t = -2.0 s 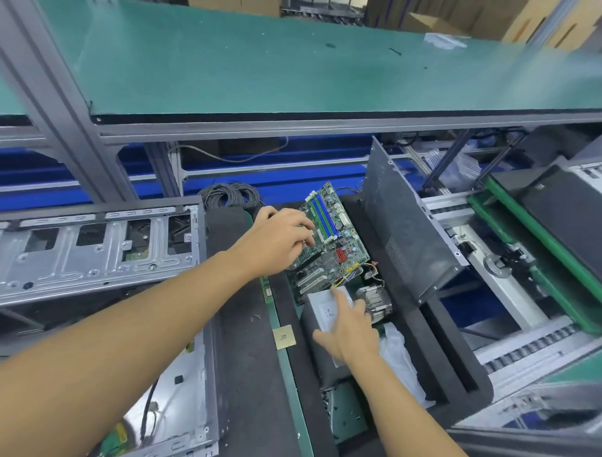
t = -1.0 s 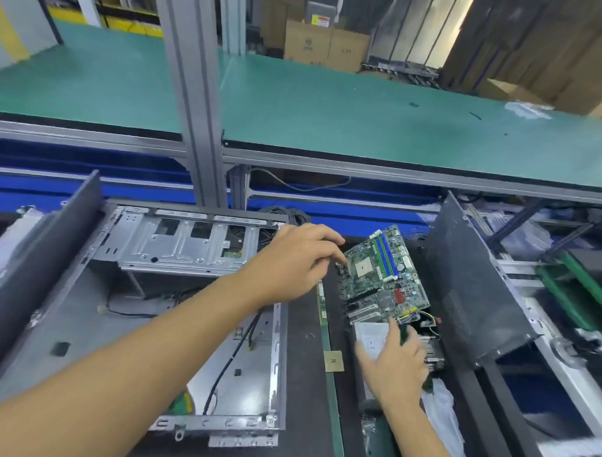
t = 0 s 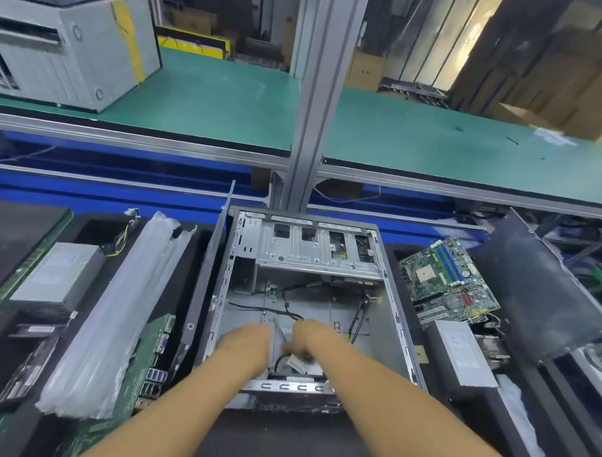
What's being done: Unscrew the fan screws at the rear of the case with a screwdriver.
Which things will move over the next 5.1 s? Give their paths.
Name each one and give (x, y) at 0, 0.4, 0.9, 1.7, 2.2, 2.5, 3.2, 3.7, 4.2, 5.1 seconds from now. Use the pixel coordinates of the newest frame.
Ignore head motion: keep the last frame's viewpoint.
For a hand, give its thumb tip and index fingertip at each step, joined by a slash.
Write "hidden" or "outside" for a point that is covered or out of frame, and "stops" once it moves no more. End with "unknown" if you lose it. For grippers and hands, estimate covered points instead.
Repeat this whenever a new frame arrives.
green and yellow screwdriver: (285, 345) (298, 345) (325, 329) outside outside outside outside outside outside outside
left hand: (247, 350)/(257, 350) (282, 325)/(280, 321) (318, 296)/(322, 304) (323, 410)/(328, 367) (335, 406)/(336, 365) (334, 407)/(334, 365) (333, 402)/(332, 363) (322, 418)/(338, 362) (314, 435)/(332, 438) (322, 393)/(326, 363)
right hand: (285, 347)/(303, 348) (286, 331)/(297, 329) (320, 307)/(311, 302) outside outside outside outside outside outside outside

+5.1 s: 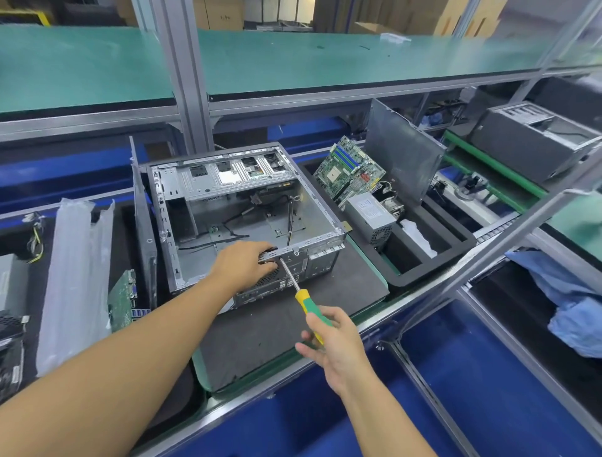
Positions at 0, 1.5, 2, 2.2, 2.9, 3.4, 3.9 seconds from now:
green and yellow screwdriver: (307, 302) (309, 294) (307, 302) (304, 300) (298, 312) (302, 310) (304, 310)
right hand: (306, 315)/(307, 314) (307, 310)/(316, 310) (305, 305)/(301, 312) (300, 300)/(302, 311) (297, 313)/(288, 323) (303, 311)/(294, 320) (305, 309)/(293, 312)

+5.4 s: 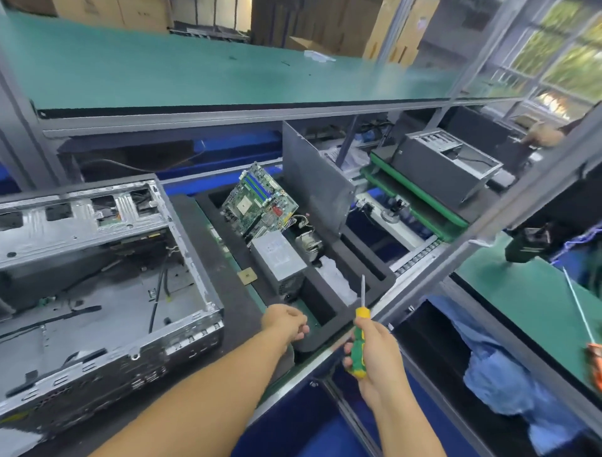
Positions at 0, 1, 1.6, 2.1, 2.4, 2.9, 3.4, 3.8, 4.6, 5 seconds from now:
green and yellow screwdriver: (361, 328) outside outside outside outside outside outside outside outside outside
left hand: (302, 322)/(302, 319) (71, 426)/(81, 353) (28, 428)/(5, 413) (58, 401)/(48, 398) (59, 399)/(50, 396) (49, 415)/(32, 406) (53, 409)/(25, 410) (49, 412)/(19, 409) (44, 419)/(32, 408) (46, 418)/(38, 410)
right hand: (352, 319)/(348, 324) outside/(120, 450) outside outside outside outside outside outside outside outside

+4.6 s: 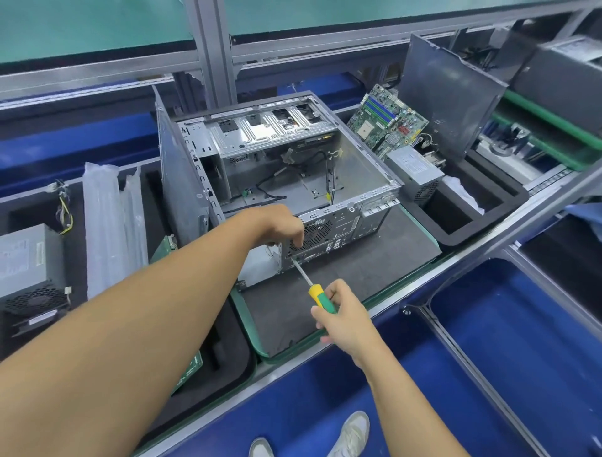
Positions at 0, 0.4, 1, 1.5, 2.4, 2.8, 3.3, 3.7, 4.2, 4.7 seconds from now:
green and yellow screwdriver: (318, 295) (316, 304) (316, 303) (309, 309) (317, 295) (313, 299) (311, 308) (315, 310) (314, 312) (311, 308)
left hand: (300, 244)/(290, 238) (301, 243)/(291, 241) (298, 243)/(290, 238) (298, 241)/(289, 238) (289, 243)/(285, 232) (292, 243)/(288, 236) (290, 242)/(293, 243) (288, 242)/(290, 250) (291, 249)/(290, 245) (294, 248)/(294, 252)
right hand: (313, 308)/(325, 304) (317, 312)/(313, 314) (311, 311)/(316, 313) (306, 314)/(300, 312) (315, 307)/(322, 302) (313, 306)/(308, 306) (302, 312)/(300, 310) (303, 323)/(308, 300) (306, 320)/(296, 326) (316, 314)/(307, 329)

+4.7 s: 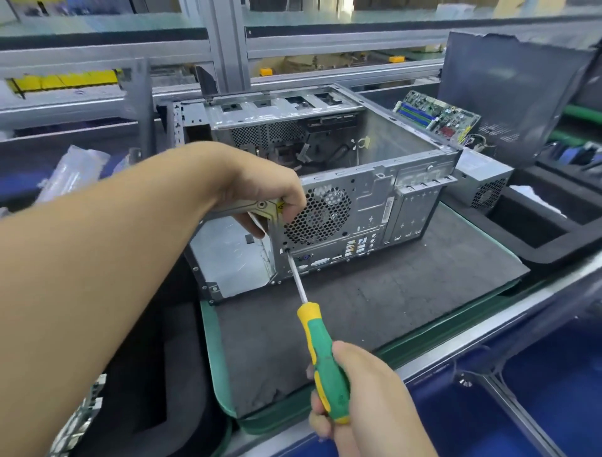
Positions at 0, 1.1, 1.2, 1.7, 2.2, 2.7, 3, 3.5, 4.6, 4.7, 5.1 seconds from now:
green and yellow screwdriver: (314, 332) (324, 327) (323, 322) (319, 328) (316, 331) (313, 333) (318, 331) (316, 327) (324, 321) (315, 328) (323, 326)
left hand: (288, 223)/(286, 226) (284, 219)/(286, 221) (285, 220)/(285, 221) (285, 219)/(286, 220) (283, 219)/(288, 220) (284, 216)/(285, 218) (284, 216)/(286, 210) (284, 215)/(283, 210) (287, 216)/(287, 216) stops
right hand: (323, 344)/(305, 369) (344, 313)/(311, 350) (344, 325)/(306, 356) (334, 318)/(295, 350) (320, 334)/(299, 352) (297, 311)/(300, 328) (313, 319)/(308, 329) (298, 334)/(286, 342) (322, 320)/(289, 324) (308, 325)/(282, 330) (319, 322)/(301, 327)

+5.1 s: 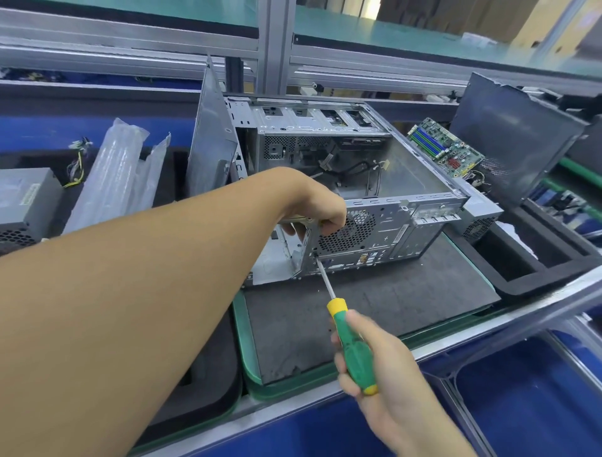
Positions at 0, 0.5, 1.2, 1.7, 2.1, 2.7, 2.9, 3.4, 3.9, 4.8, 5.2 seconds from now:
green and yellow screwdriver: (343, 322) (349, 310) (341, 318) (347, 312) (341, 321) (340, 313) (348, 313) (360, 322) (535, 286) (568, 185) (469, 264)
left hand: (324, 229)/(323, 230) (324, 228)/(324, 228) (323, 229)/(323, 230) (323, 227)/(323, 230) (323, 227)/(325, 230) (320, 258)/(327, 270) (319, 260)/(315, 273) (322, 270)/(326, 273) (465, 269)/(469, 273) (539, 193)/(539, 198) (417, 210)/(371, 189)
right hand: (340, 319)/(325, 320) (337, 326)/(344, 332) (334, 317)/(335, 306) (334, 323)/(342, 332) (342, 313)/(334, 323) (342, 304)/(334, 318) (340, 312)/(352, 299) (356, 324)/(362, 313) (522, 266)/(519, 267) (562, 187)/(559, 175) (464, 262)/(457, 249)

